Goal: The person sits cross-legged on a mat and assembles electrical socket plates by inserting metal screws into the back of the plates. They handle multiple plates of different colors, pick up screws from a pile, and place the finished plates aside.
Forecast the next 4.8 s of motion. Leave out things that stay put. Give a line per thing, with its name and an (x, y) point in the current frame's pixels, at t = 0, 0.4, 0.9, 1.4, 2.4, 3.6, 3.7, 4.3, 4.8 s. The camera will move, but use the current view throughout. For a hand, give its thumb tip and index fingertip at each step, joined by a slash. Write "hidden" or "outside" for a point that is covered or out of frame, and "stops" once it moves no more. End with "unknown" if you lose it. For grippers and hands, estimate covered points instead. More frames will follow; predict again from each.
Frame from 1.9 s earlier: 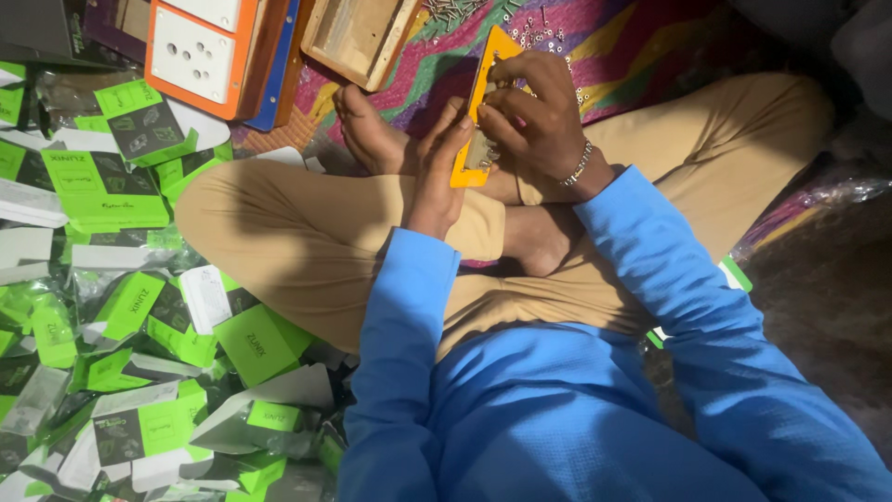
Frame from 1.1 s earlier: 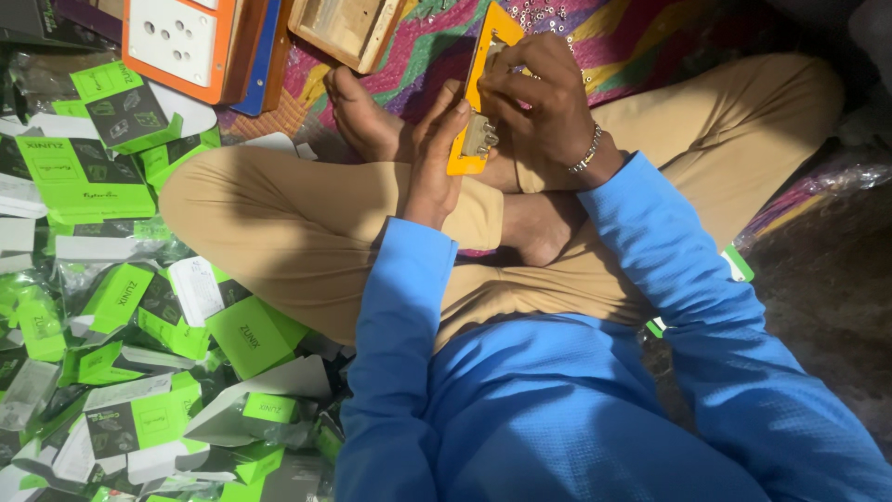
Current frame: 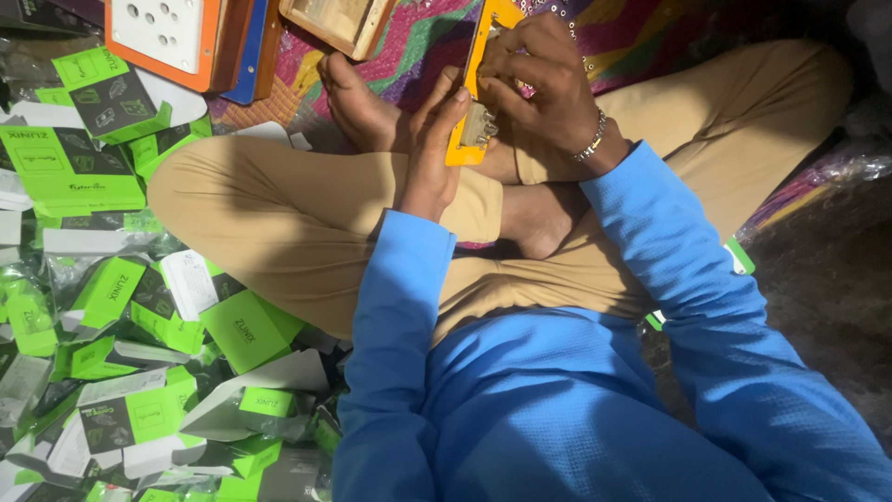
left hand: (461, 96)/(463, 65) (464, 96)/(470, 65) (470, 98)/(480, 72) (454, 93)/(453, 67) (453, 89)/(458, 64) (469, 89)/(479, 64) (468, 91)/(477, 68) (467, 94)/(470, 65) (475, 94)/(483, 67)
right hand: (485, 83)/(489, 74) (487, 67)/(498, 53) (499, 66)/(510, 35) (556, 29)/(563, 14) (523, 48)/(524, 41) (480, 63)/(493, 54) (493, 58)/(498, 44) (489, 80)/(495, 67) (499, 62)/(509, 35)

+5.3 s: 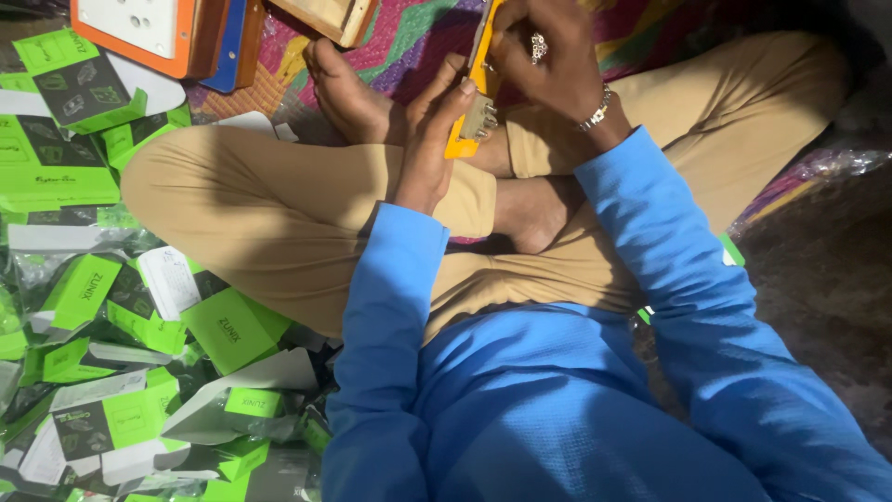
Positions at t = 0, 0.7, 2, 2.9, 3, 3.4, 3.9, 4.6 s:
yellow socket plate with white switch and socket: (478, 74) (468, 62) (509, 54) (490, 103) (475, 91) (478, 98) (487, 102) (488, 101)
left hand: (467, 86)/(474, 60) (441, 78)/(445, 50) (514, 104)/(495, 50) (489, 147)/(503, 117) (486, 142)/(493, 115) (488, 148)/(490, 138) (491, 155)/(495, 140) (494, 144)/(504, 86)
right hand: (495, 46)/(507, 29) (461, 46)/(473, 28) outside (582, 15)/(572, 11) (558, 30)/(550, 33) (533, 49)/(522, 61) (534, 50)/(536, 52) (520, 51)/(533, 26)

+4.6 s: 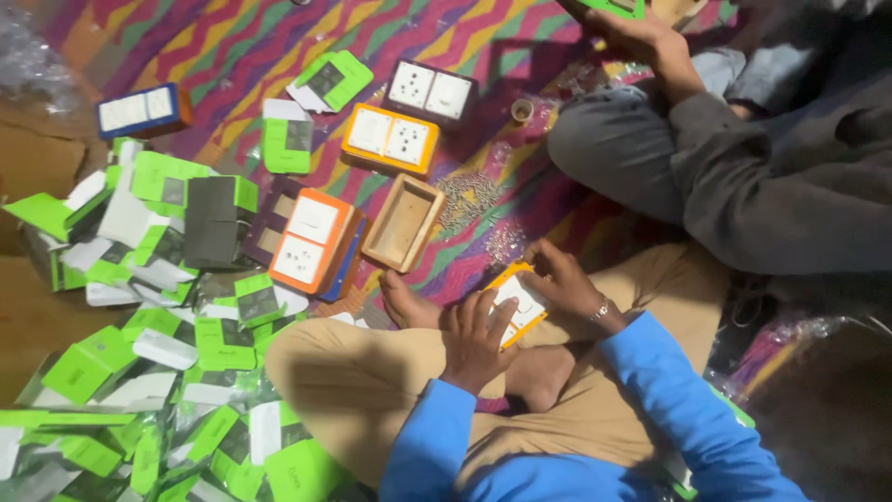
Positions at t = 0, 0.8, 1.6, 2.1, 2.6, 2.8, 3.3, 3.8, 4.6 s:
yellow socket plate with white switch and socket: (505, 310) (479, 299) (480, 300) (481, 306) (485, 314) stops
left hand: (514, 339)/(512, 299) (487, 307)/(480, 265) (463, 307)/(497, 273) (458, 304)/(498, 276) (460, 318)/(505, 292) stops
right hand: (524, 277)/(530, 262) (513, 246)/(516, 222) (525, 234)/(529, 235) (526, 241)/(529, 239) (513, 277)/(510, 270) (507, 277)/(503, 270) (513, 280)/(512, 274) (517, 283)/(509, 272) (527, 286)/(509, 274)

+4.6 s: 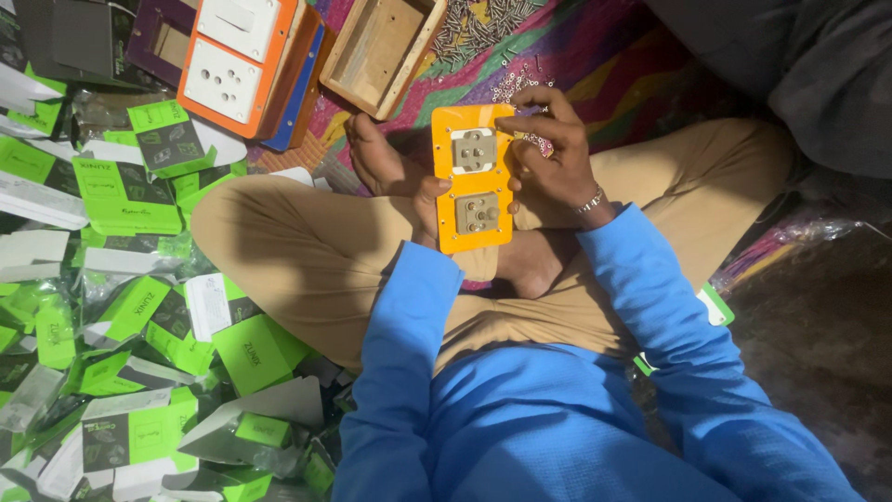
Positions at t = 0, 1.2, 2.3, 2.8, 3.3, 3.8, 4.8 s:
left hand: (443, 183)/(501, 150) (450, 185)/(507, 156) (433, 143)/(489, 117) (436, 156)/(487, 132) (443, 168)/(491, 144) (454, 181)/(498, 155) (454, 180)/(505, 156)
right hand: (527, 145)/(508, 126) (509, 132)/(514, 120) (509, 137)/(508, 122) (506, 134)/(506, 115) (505, 134)/(508, 119) (505, 168)/(506, 135) (509, 133)/(511, 123)

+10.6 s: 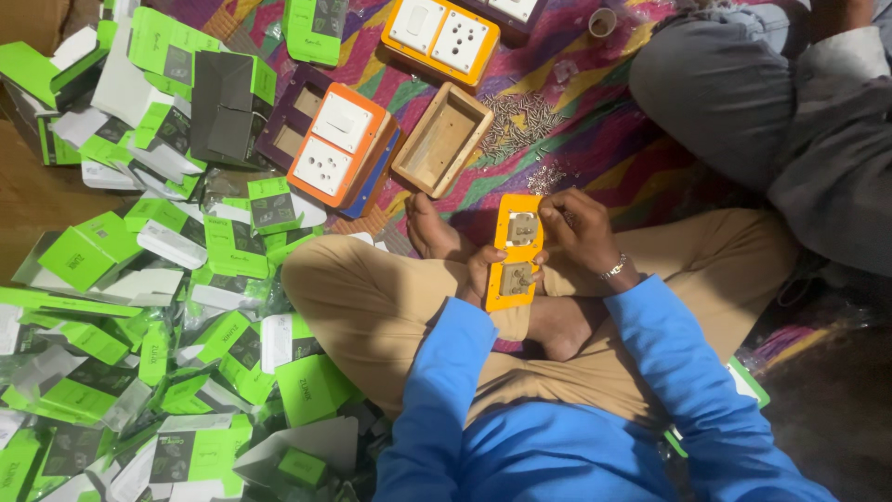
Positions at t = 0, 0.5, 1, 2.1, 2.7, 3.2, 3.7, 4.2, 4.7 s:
yellow socket plate with white switch and socket: (516, 252) (514, 250) (520, 256) (505, 256) (508, 252) (506, 252) (470, 224) (436, 142) (437, 141)
left hand: (499, 253)/(536, 237) (496, 250)/(528, 228) (501, 255)/(536, 236) (471, 258)/(524, 223) (476, 258)/(526, 222) (476, 258)/(533, 228) (450, 227)/(491, 193) (463, 169)/(432, 101) (466, 167)/(420, 102)
right hand: (548, 209)/(548, 207) (538, 217)/(543, 208) (543, 231)/(549, 217) (590, 225)/(524, 212) (582, 239)/(537, 203) (594, 242)/(543, 212) (608, 228)/(555, 206) (579, 211)/(525, 210) (565, 214)/(519, 219)

